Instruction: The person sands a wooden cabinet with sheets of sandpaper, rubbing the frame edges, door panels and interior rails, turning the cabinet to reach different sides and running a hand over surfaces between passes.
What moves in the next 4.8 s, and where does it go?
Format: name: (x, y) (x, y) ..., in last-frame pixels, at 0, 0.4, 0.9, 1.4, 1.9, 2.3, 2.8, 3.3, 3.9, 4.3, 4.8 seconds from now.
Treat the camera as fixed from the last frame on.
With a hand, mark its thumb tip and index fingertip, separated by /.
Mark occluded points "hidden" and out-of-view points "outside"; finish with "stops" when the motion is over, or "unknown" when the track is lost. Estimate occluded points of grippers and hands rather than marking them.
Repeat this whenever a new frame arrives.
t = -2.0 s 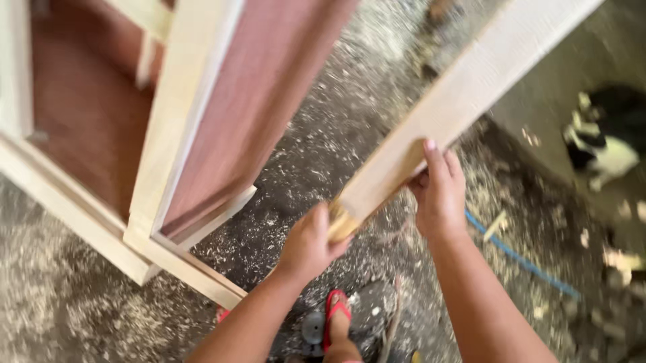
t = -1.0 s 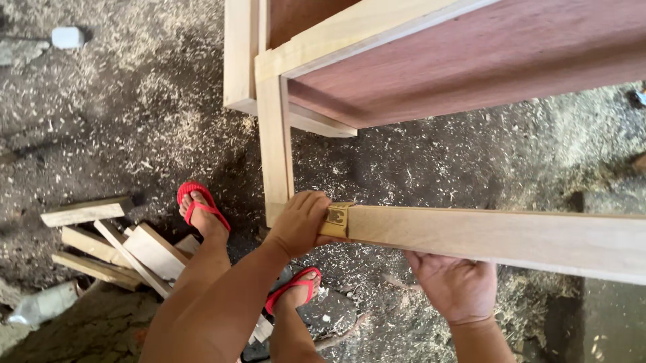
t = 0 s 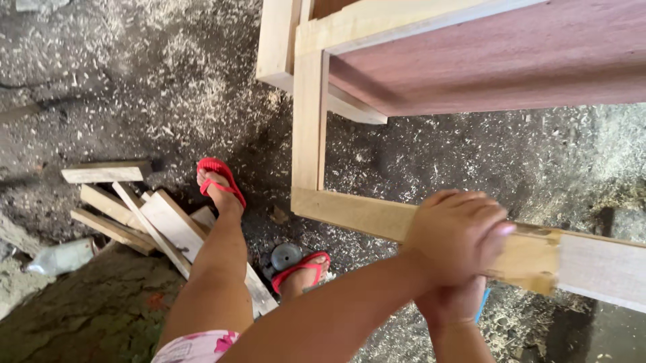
folded yellow and black sandpaper sheet: (523, 258) (475, 246) (389, 222) (425, 227) (511, 229) (273, 191) (309, 81) (297, 99) (307, 64) (304, 75) (300, 35)
left hand: (490, 229)/(487, 222) (454, 218)/(451, 218) (392, 205)/(392, 197) (409, 246)/(417, 207) (451, 237)/(471, 212) (272, 205)/(262, 181) (302, 113)/(299, 115) (302, 117)/(303, 137) (319, 80)/(314, 43) (310, 82)/(300, 54) (310, 72)/(303, 47)
right hand: (475, 236)/(447, 214) (450, 264)/(447, 235) (478, 239)/(450, 216) (479, 237)/(446, 210) (372, 269)/(357, 275) (351, 195)/(352, 183) (336, 158)/(325, 171) (345, 164)/(334, 172) (313, 138)/(327, 125) (333, 130)/(337, 134) (334, 128)/(337, 135)

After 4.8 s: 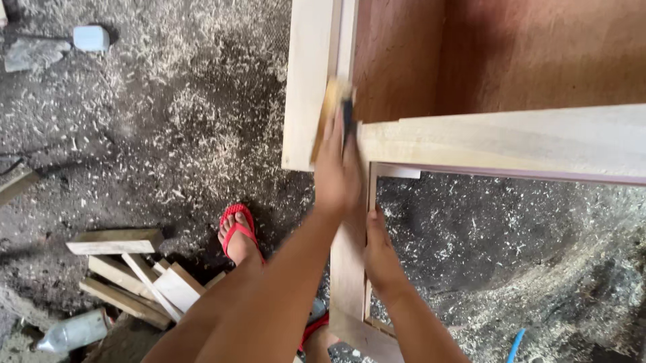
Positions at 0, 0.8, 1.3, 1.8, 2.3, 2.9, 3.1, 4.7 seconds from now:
folded yellow and black sandpaper sheet: (334, 113) (341, 282) (344, 279) (341, 215) (363, 169) (340, 280) (351, 178) (334, 250)
left hand: (347, 155)/(338, 125) (350, 272)/(337, 238) (375, 290)/(374, 255) (370, 247)/(371, 216) (354, 231)/(365, 196) (364, 305)/(382, 281) (360, 234)/(362, 218) (340, 268)/(356, 264)
right hand: (375, 214)/(372, 209) (389, 221)/(357, 214) (415, 241)/(366, 245) (418, 245)/(385, 257) (418, 249)/(399, 252) (435, 253)/(412, 246) (430, 257)/(416, 260) (405, 243)/(354, 249)

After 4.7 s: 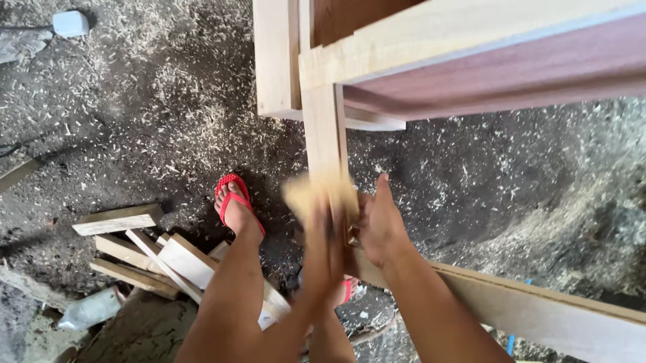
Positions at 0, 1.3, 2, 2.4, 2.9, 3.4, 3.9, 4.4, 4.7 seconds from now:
folded yellow and black sandpaper sheet: (319, 197) (307, 47) (312, 126) (313, 73) (306, 119) (301, 103) (337, 114) (332, 103) (341, 223)
left hand: (326, 211)/(342, 209) (333, 86)/(320, 68) (336, 163)/(329, 137) (330, 125)/(317, 102) (323, 142)/(320, 157) (312, 137)/(313, 140) (346, 153)/(350, 133) (350, 145)/(351, 131) (357, 239)/(354, 237)
right hand: (385, 179)/(338, 194) (388, 181)/(348, 197) (376, 180)/(344, 197) (379, 178)/(344, 192) (376, 185)/(345, 187) (382, 187)/(359, 196) (414, 196)/(387, 201) (435, 204)/(411, 197) (482, 205)/(452, 189)

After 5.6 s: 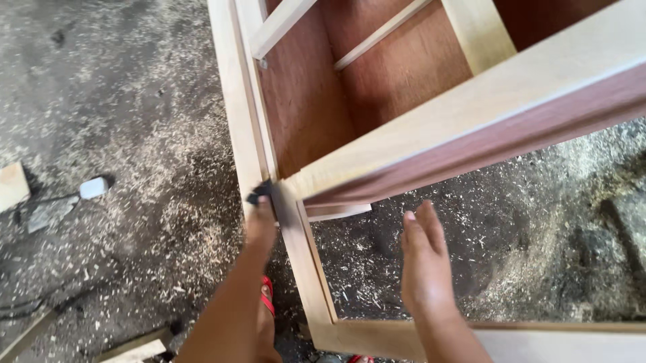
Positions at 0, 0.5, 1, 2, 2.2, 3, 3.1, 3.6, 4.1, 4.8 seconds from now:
folded yellow and black sandpaper sheet: (262, 194) (298, 180) (307, 192) (292, 193) (329, 183) (321, 194) (318, 190) (420, 126) (426, 123) (449, 142)
left hand: (259, 197)/(268, 201) (329, 183)/(335, 181) (311, 198)/(312, 205) (312, 185)/(319, 184) (330, 187)/(332, 193) (320, 197)/(322, 210) (319, 193)/(321, 206) (451, 148)/(470, 126) (460, 167)/(485, 130) (461, 161)/(483, 92)
right hand: (411, 218)/(428, 206) (436, 131)/(452, 143) (342, 187)/(360, 197) (341, 189)/(341, 195) (349, 191)/(341, 197) (362, 185)/(345, 191) (362, 191)/(347, 196) (483, 200)/(428, 170) (489, 233)/(455, 230) (473, 221)/(450, 219)

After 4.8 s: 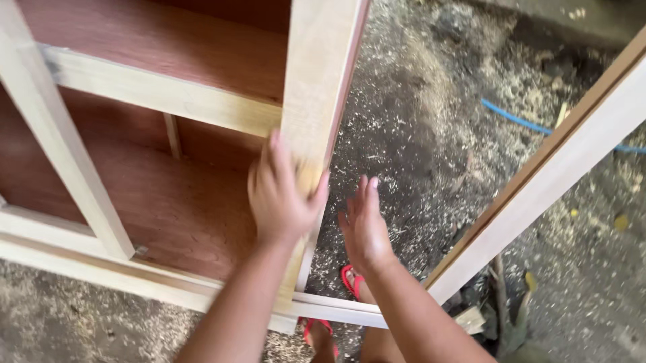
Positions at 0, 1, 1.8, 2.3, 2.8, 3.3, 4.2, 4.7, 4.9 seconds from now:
folded yellow and black sandpaper sheet: (305, 179) (300, 164) (290, 246) (286, 277) outside (299, 135) outside (305, 139) (302, 247)
left hand: (325, 171)/(278, 134) (323, 156)/(270, 132) (345, 54)/(283, 27) (302, 273)/(265, 263) outside (324, 140)/(297, 131) outside (327, 148)/(272, 120) (316, 248)/(278, 232)
right hand: (376, 183)/(364, 178) (366, 189)/(355, 184) (356, 189)/(337, 188) (368, 211)/(355, 211) (392, 139)/(365, 141) (401, 124)/(377, 130) (414, 121)/(388, 127) (370, 156)/(342, 161) (353, 183)/(331, 193)

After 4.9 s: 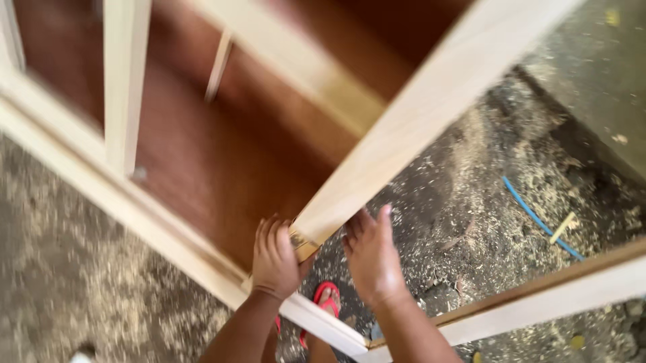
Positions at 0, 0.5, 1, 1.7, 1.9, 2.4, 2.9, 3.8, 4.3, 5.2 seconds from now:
folded yellow and black sandpaper sheet: (302, 245) (433, 133) (327, 234) (306, 249) (233, 282) (267, 264) (262, 253) (261, 251) (246, 260) (264, 253)
left hand: (314, 252)/(285, 220) (421, 124)/(409, 141) (294, 238)/(299, 230) (304, 269)/(294, 248) (233, 288)/(224, 271) (276, 296)/(265, 262) (265, 273)/(263, 264) (274, 271)/(256, 260) (266, 281)/(255, 275) (264, 274)/(265, 266)
right hand: (388, 207)/(354, 205) (391, 204)/(329, 207) (381, 208)/(352, 198) (330, 215)/(343, 209) (328, 219)/(342, 213) (314, 232)/(324, 232) (312, 232)/(322, 230) (310, 231)/(312, 234) (309, 232)/(316, 231) (309, 234)/(311, 237)

